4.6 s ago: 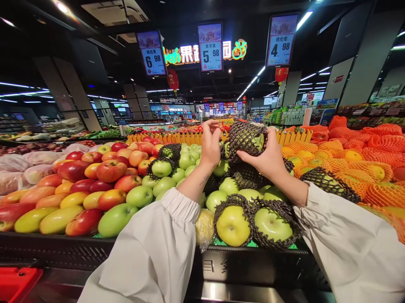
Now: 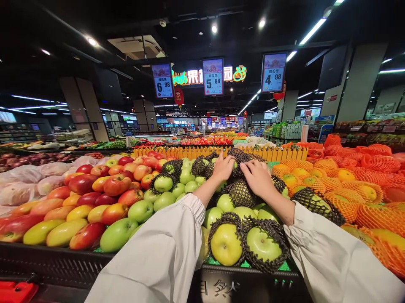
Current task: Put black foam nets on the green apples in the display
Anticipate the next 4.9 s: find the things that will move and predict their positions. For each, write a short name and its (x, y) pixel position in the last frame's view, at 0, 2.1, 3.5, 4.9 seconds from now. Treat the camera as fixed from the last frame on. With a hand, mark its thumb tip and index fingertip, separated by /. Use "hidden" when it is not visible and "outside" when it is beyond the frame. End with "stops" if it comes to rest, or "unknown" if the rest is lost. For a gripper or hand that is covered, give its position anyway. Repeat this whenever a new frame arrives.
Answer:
green apple: hidden hidden (174, 169) (222, 168)
black foam net: (240, 157) (236, 165) (242, 165) (236, 168)
left hand: (231, 160)/(236, 160) (201, 187)/(198, 183) (163, 161)/(177, 164) (213, 155)/(223, 166)
right hand: (240, 165)/(240, 167) (250, 165)/(244, 155) (246, 169)/(245, 158) (244, 176)/(241, 177)

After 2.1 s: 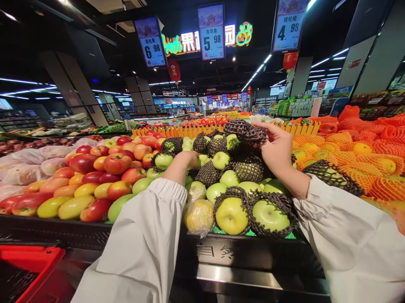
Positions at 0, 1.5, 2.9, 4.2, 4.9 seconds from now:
green apple: hidden (175, 143) (226, 140) (231, 144) (243, 141)
black foam net: (246, 131) (248, 133) (252, 134) (236, 143) (242, 141)
left hand: (205, 164)/(201, 160) (160, 132)/(177, 138) (216, 125)/(228, 139) unknown
right hand: (259, 136)/(252, 126) (255, 141)/(253, 129) (252, 149)/(249, 151) (230, 161)/(243, 121) (232, 156)/(248, 128)

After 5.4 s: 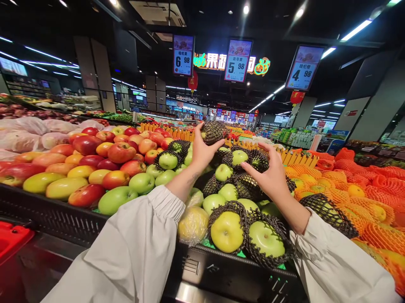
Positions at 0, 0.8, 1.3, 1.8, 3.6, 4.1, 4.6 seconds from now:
green apple: (213, 132) (195, 145) (195, 142) (198, 144) stops
black foam net: (214, 132) (198, 143) (196, 140) (198, 143) stops
left hand: (223, 142)/(207, 125) (201, 152)/(192, 138) (204, 151)/(188, 137) (227, 146)/(227, 144) unknown
right hand: (242, 164)/(256, 144) (259, 159)/(258, 153) (260, 156)/(258, 158) (261, 155)/(257, 158) (247, 164)/(253, 166) (246, 164)/(251, 161) (245, 168)/(251, 171)

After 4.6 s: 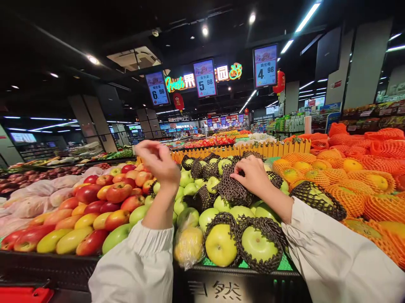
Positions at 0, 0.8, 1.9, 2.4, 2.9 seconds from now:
green apple: hidden hidden (187, 152) (230, 184) (214, 167)
black foam net: (234, 182) (233, 175) (220, 175) (239, 164) (234, 172)
left hand: (167, 148)/(167, 144) (194, 196)/(196, 182) (190, 151)/(188, 151) (232, 203)/(232, 170) (219, 173)/(214, 163)
right hand: (231, 175)/(236, 177) (231, 164)/(237, 166) (226, 188)/(226, 188) (218, 203)/(214, 194) (224, 189)/(224, 191)

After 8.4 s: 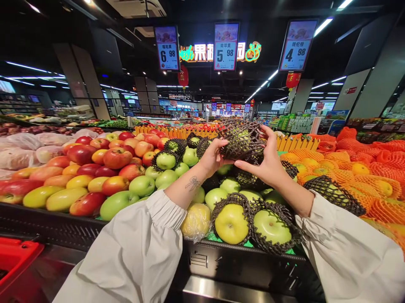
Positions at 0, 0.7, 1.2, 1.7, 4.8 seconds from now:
green apple: (240, 141) (216, 146) (205, 148) stops
black foam net: (242, 141) (216, 146) (204, 148) stops

